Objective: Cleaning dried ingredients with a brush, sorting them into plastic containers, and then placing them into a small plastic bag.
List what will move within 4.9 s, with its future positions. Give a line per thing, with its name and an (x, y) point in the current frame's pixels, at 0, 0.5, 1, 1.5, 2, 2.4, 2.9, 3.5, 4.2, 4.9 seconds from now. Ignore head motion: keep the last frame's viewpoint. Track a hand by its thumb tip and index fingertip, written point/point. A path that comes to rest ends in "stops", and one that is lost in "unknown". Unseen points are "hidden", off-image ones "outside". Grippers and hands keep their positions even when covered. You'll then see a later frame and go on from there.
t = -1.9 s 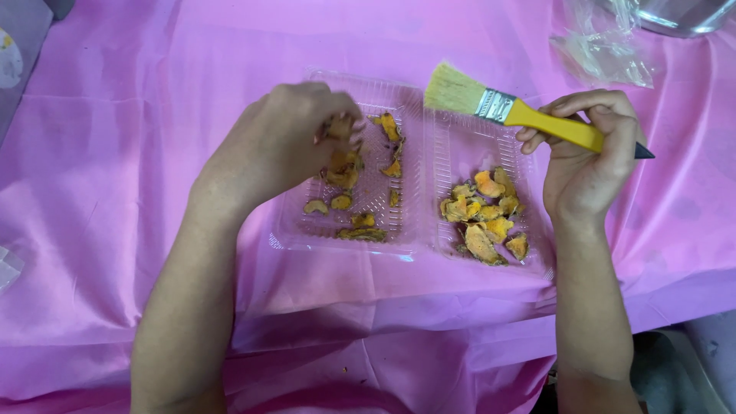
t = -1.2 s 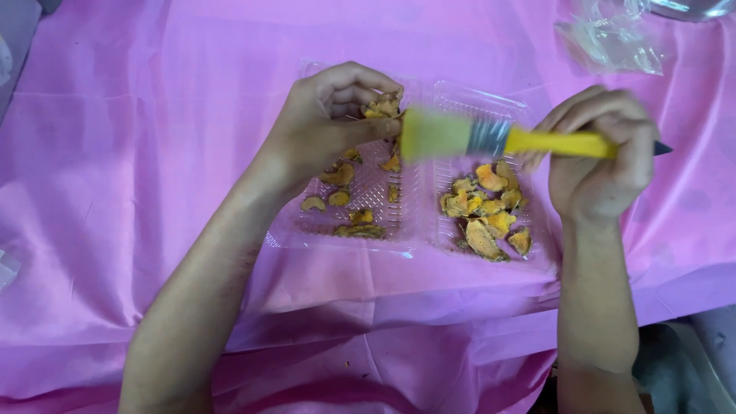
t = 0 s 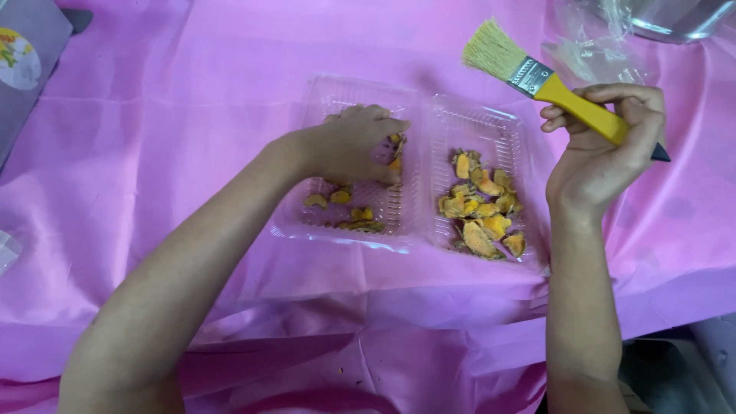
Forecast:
yellow-handled paintbrush: (555, 91) (501, 130) (509, 116) (499, 138) (567, 74) (535, 84) (537, 89) (524, 101) (476, 139) (492, 149)
orange dried turmeric slices: (394, 147) (388, 150) (384, 115) (384, 103) (446, 134) (464, 164) (464, 164) (464, 164) (464, 164) hidden
broad dried turmeric slices: (342, 174) (342, 174) (342, 174) (342, 174) (342, 174) (342, 174) (336, 181) (334, 164) (379, 108) (409, 95)
left hand: (400, 184)/(410, 131) (385, 156)/(388, 158) (388, 118)/(383, 117) (389, 115)/(388, 113) (451, 151)/(452, 137) (353, 185)/(375, 147) (318, 213)/(344, 177) (323, 168)/(331, 181) (370, 115)/(369, 117) (403, 103)/(400, 105)
right hand: (627, 103)/(601, 99) (567, 110)/(538, 120) (572, 116)/(546, 125) (567, 121)/(538, 130) (632, 89)/(603, 84) (607, 88)/(581, 85) (610, 83)/(582, 82) (600, 89)/(568, 91) (548, 115)/(521, 128) (565, 108)/(541, 119)

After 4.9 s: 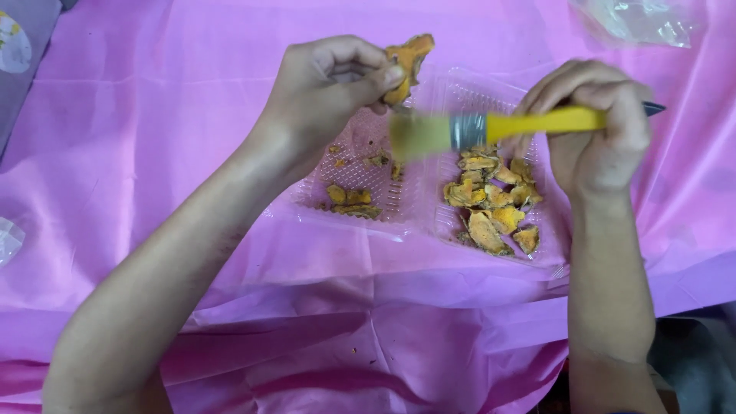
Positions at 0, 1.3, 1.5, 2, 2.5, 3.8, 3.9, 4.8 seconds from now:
yellow-handled paintbrush: (506, 127) (593, 46) (525, 77) (486, 107) (495, 108) (516, 113) (512, 111) (527, 81)
broad dried turmeric slices: (405, 67) (467, 149) (467, 149) (467, 149) (467, 149) hidden hidden hidden
dark dried turmeric slices: (354, 204) (368, 193) (347, 147) (357, 112) (359, 102) hidden hidden hidden
small round turmeric slice: (336, 193) (336, 193) (336, 193) (336, 193) (336, 193) (342, 163) (357, 140) (382, 86)
left hand: (403, 76)/(400, 78) (354, 200)/(332, 198) (346, 164)/(355, 155) (360, 108)/(356, 106) (359, 94)/(351, 98) (322, 159)/(350, 174) (341, 136)/(367, 143) (382, 88)/(394, 74)
right hand: (594, 78)/(565, 92) (696, 49)/(634, 53) (619, 40)/(571, 66) (564, 67)/(525, 89) (566, 69)/(528, 96) (604, 70)/(562, 96) (601, 72)/(563, 94) (609, 54)/(570, 78)

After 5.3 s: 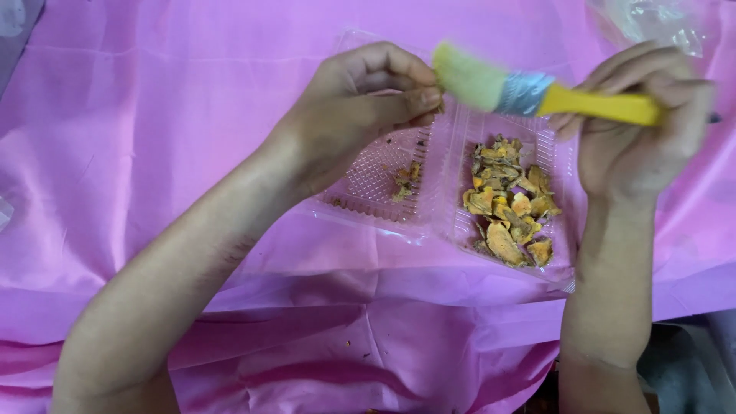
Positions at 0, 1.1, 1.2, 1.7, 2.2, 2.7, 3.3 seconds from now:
yellow-handled paintbrush: (563, 100) (611, 128) (612, 140) (600, 141) (570, 119) (581, 138) (665, 75)
small narrow turmeric piece: (415, 170) (415, 170) (415, 170) (411, 164) (455, 115) (482, 77) hidden
left hand: (434, 108)/(433, 97) (384, 164)/(394, 179) (365, 148)/(389, 159) (393, 158)/(401, 161) (443, 92)/(450, 93) (454, 74)/(454, 69) (466, 123)/(515, 118)
right hand: (662, 74)/(621, 92) (702, 100)/(657, 116) (703, 109)/(659, 127) (686, 109)/(644, 127) (658, 91)/(616, 105) (675, 99)/(633, 121) outside/(712, 80)

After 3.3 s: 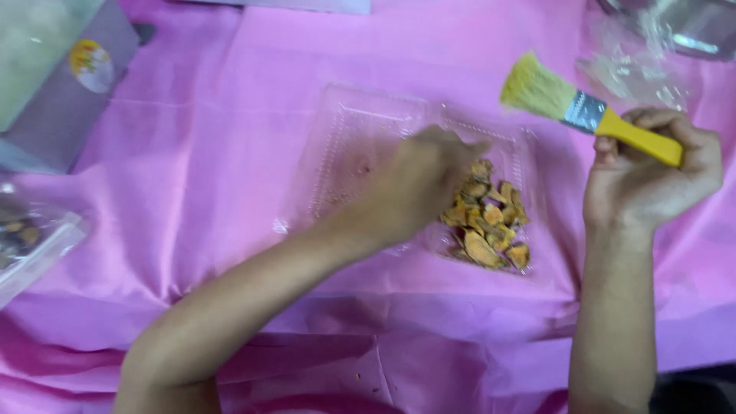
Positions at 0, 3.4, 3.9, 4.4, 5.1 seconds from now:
yellow-handled paintbrush: (612, 124) (567, 144) (569, 131) (568, 129) (562, 152)
clear zip bag: hidden hidden (386, 41) (401, 117) (355, 78)
right hand: (678, 127)/(650, 127) (657, 135)/(607, 139) (526, 145)/(540, 135) (529, 154)/(540, 129) (555, 148)/(557, 157)

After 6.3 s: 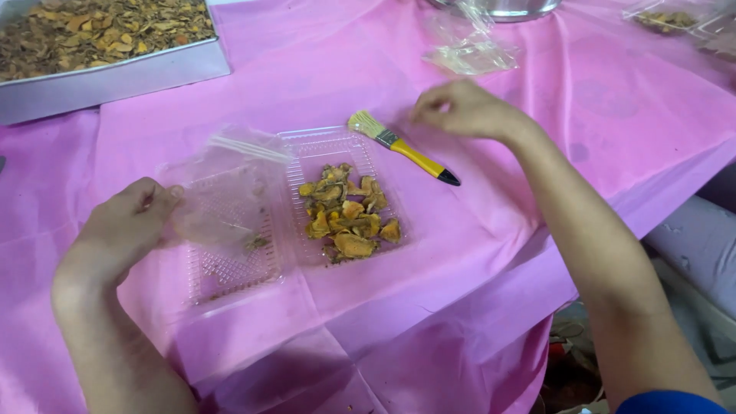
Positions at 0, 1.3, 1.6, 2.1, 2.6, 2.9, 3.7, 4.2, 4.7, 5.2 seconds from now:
clear zip bag: (230, 189) (225, 195) (227, 194) (229, 194) (230, 198) (231, 196) (235, 197) (236, 186) (238, 142) (244, 137)
crumpled clear plastic bag: (471, 38) (546, 48) (534, 46) (582, 28) (598, 47) (598, 47) (598, 47) (598, 47) (598, 47) hidden
small clear plastic packet: hidden (460, 38) (460, 38) (460, 38) (458, 39) (469, 39) (547, 50) (512, 61) stops
left hand: (173, 195)/(161, 222) (173, 201)/(161, 230) (175, 200)/(159, 231) (176, 201)/(162, 231) (183, 203)/(170, 234) (185, 202)/(167, 235) (191, 202)/(172, 233) (175, 171)/(179, 183) (161, 147)/(174, 167) (176, 154)/(183, 173)
right hand: (423, 114)/(412, 122) (582, 70)/(579, 69) (538, 72)/(543, 59) (557, 69)/(574, 32) (460, 67)/(462, 47) (446, 65)/(454, 56) (484, 68)/(539, 62) (313, 127)/(310, 105) (298, 128)/(278, 100) (306, 123)/(305, 113)

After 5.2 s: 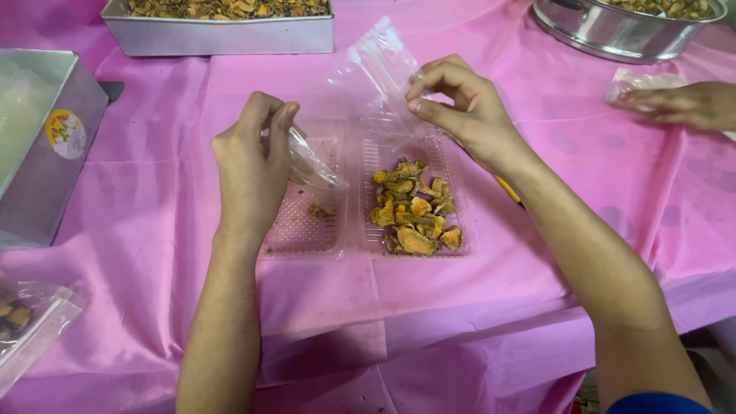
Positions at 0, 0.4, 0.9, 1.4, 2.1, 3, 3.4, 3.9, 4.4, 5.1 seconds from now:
clear zip bag: (351, 106) (367, 81) (369, 86) (368, 82) (367, 92) (357, 124) (364, 125) (376, 128) (409, 120) (409, 127)
left hand: (288, 107)/(288, 127) (286, 101)/(258, 85) (289, 105)/(281, 88) (289, 109)/(277, 90) (294, 116)/(258, 98) (286, 115)/(294, 119) (298, 124)/(310, 130) (306, 129)/(311, 134) (341, 144)/(328, 118) (385, 189)/(308, 69)
right hand: (411, 106)/(413, 97) (430, 94)/(426, 93) (433, 90)/(429, 87) (435, 93)/(430, 89) (426, 104)/(424, 96) (419, 133)/(420, 121) (428, 123)/(424, 123) (431, 130)/(415, 134) (429, 128)/(437, 101) (424, 143)/(452, 122)

